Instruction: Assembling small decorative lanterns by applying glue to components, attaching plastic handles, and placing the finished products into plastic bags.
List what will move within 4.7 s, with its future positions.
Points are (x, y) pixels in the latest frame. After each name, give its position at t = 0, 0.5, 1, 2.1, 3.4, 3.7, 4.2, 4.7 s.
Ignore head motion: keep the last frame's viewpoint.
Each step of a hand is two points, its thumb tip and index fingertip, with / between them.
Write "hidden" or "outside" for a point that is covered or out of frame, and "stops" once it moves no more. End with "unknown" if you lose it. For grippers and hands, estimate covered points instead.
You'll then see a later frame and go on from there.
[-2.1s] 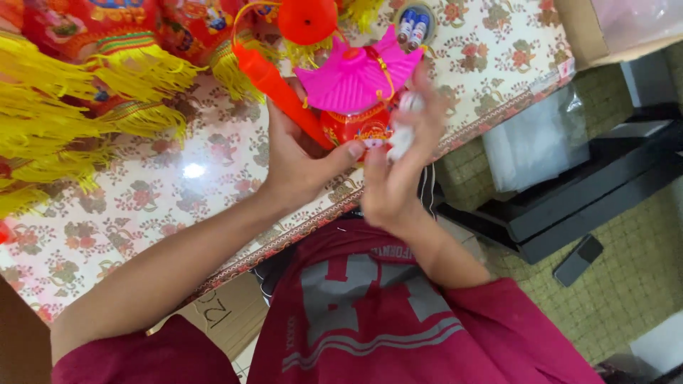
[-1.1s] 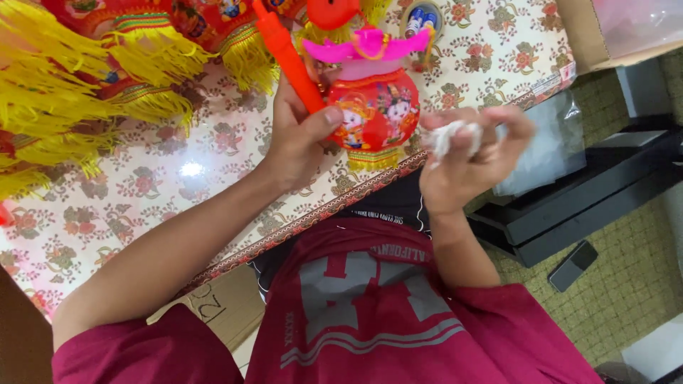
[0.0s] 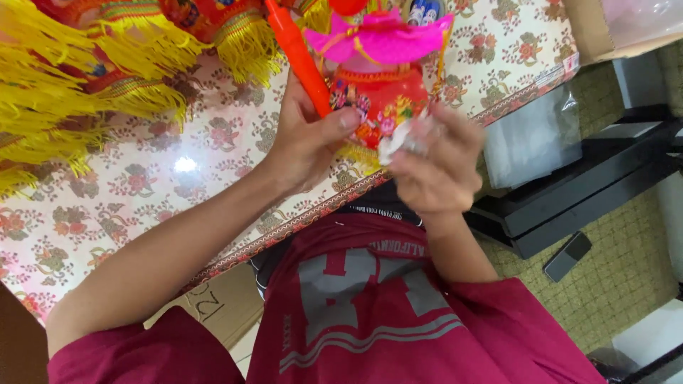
red lantern with pink roof and handle: (378, 87) (378, 92) (373, 79) (387, 93) (395, 104) (402, 111) (386, 91) (384, 106)
crumpled white cloth: (400, 141) (399, 119) (409, 130) (416, 114) hidden (473, 115) (437, 97) (428, 115)
left hand: (359, 120)/(338, 60) (373, 128)/(331, 86) (346, 99)/(328, 77) (373, 136)/(339, 65) (360, 129)/(351, 61) (365, 136)/(353, 73) (349, 94)/(333, 70) (352, 124)/(332, 77)
right hand: (401, 157)/(401, 149) (414, 108)/(410, 104) (402, 144)/(398, 143) (431, 104)/(431, 100) (459, 95)/(453, 87) (455, 83)/(444, 77) (447, 97)/(443, 87) (439, 110)/(432, 103)

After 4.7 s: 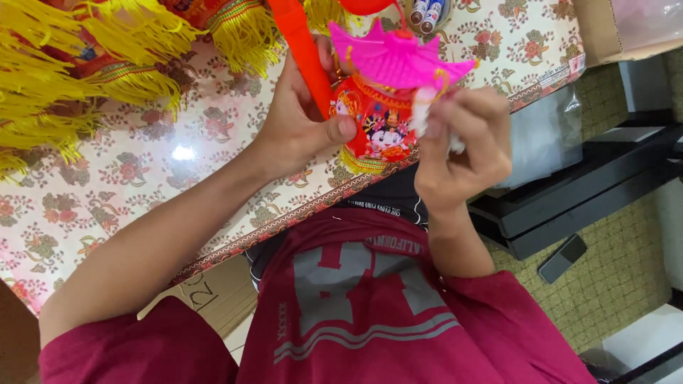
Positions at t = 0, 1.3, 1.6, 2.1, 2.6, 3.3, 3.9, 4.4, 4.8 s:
red lantern with pink roof and handle: (384, 101) (394, 102) (391, 102) (391, 115) (405, 153) (402, 165) (405, 170) (397, 163) (395, 151)
crumpled white cloth: (429, 112) (436, 131) (427, 163) (494, 86) (486, 75) (424, 117) (439, 108) (391, 111) (413, 67)
left hand: (350, 120)/(331, 69) (395, 153)/(388, 101) (384, 162)/(387, 98) (374, 163)/(340, 133) (375, 171)/(350, 167) (369, 192)/(363, 173) (382, 187)/(369, 172) (368, 169)/(367, 165) (383, 190)/(370, 139)
right hand: (441, 108)/(434, 100) (437, 123)/(444, 133) (433, 151)/(446, 165) (485, 94)/(502, 95) (478, 93)/(487, 95) (431, 131)/(429, 128) (445, 126)/(449, 126) (401, 129)/(402, 129) (415, 96)/(427, 89)

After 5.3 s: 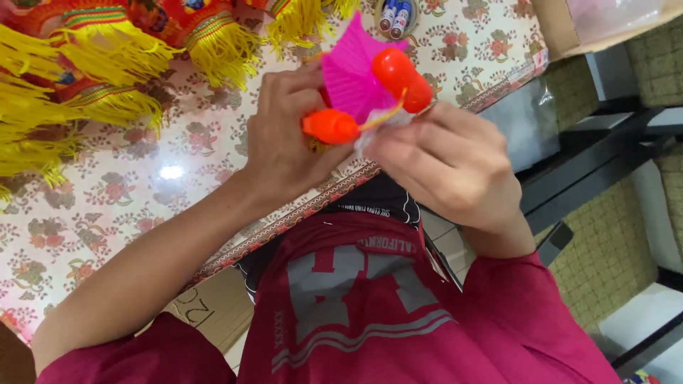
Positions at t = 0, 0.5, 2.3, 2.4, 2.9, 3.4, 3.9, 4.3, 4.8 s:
red lantern with pink roof and handle: (352, 85) (268, 34) (609, 90) (625, 71) (593, 21) (529, 78) (517, 70) (545, 163) (484, 204)
crumpled white cloth: (376, 128) (359, 81) (290, 54) stops
clear plastic bag: (525, 126) (525, 126) hidden (598, 136) (587, 158) (502, 191) (481, 196) (470, 239) (561, 166)
left hand: (364, 130)/(327, 102) (284, 39)/outside (618, 81)/(601, 36) (630, 67)/(605, 27) outside (498, 76)/(462, 61) (505, 113)/outside (527, 200)/(537, 98) (428, 221)/(505, 155)
right hand: (364, 150)/(380, 151) (374, 84)/(382, 80) unknown

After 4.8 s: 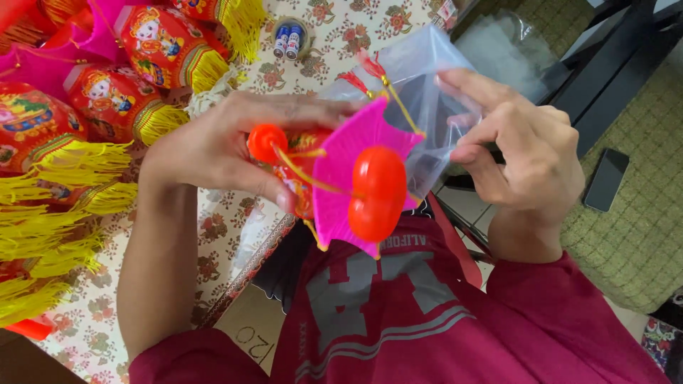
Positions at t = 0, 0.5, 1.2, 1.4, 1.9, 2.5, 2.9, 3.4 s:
red lantern with pink roof and handle: (341, 176) (343, 90) (358, 169) (344, 183) (330, 196) (320, 181) (249, 200) (264, 203)
clear plastic bag: (416, 112) (379, 135) (344, 182) (348, 176) (333, 162) (288, 134) (217, 155) (233, 160)
left hand: (291, 209)/(345, 126) (350, 141)/(332, 48) (354, 200)/(350, 112) (312, 225)/(332, 141) (239, 173)/(227, 153) (237, 170)/(228, 156) (77, 201)/(91, 171) (85, 201)/outside
right hand: (458, 143)/(475, 146) (407, 175)/(435, 141) (393, 188)/(413, 171) (408, 146)/(436, 136) (453, 142)/(521, 32) (402, 21)/outside (387, 52)/(394, 63) (403, 69)/(401, 84)

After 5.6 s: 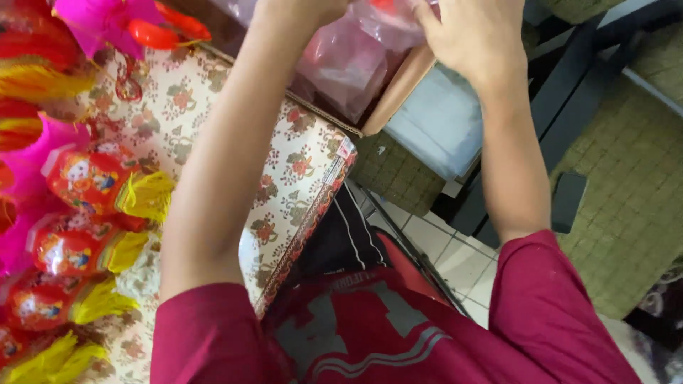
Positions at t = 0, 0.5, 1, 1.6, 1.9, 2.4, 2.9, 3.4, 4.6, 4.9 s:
red lantern with pink roof: hidden (100, 149) (107, 155) (140, 110) (198, 132) (154, 244) (97, 353) outside stops
orange plastic handle tube: hidden hidden hidden hidden (93, 172) (97, 379) outside outside outside outside

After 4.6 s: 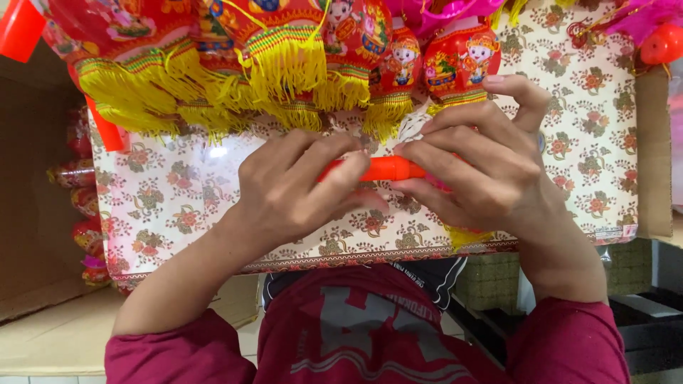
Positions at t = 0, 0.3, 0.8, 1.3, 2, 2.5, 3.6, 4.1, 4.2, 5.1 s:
red lantern with pink roof: (461, 222) (461, 222) (461, 222) (461, 222) (461, 222) (461, 222) (424, 198) (444, 168) (449, 170) (417, 216)
orange plastic handle tube: (357, 170) (355, 165) (352, 169) (353, 170) (363, 168) (364, 174) (324, 141) (353, 154) (351, 144) (356, 185)
left hand: (384, 184)/(363, 156) (380, 178)/(361, 152) (358, 163)/(383, 153) (379, 184)/(377, 154) (380, 180)/(376, 152) (366, 169)/(366, 181) (321, 156)/(348, 141) (367, 163)/(340, 158) (358, 154)/(344, 150) (381, 186)/(382, 157)
right hand: (390, 181)/(406, 153) (388, 178)/(404, 143) (393, 181)/(410, 153) (392, 176)/(407, 155) (387, 168)/(404, 156) (393, 158)/(396, 165) (435, 117)/(444, 108) (554, 71)/(566, 68) (568, 68)/(580, 68) (397, 185)/(393, 187)

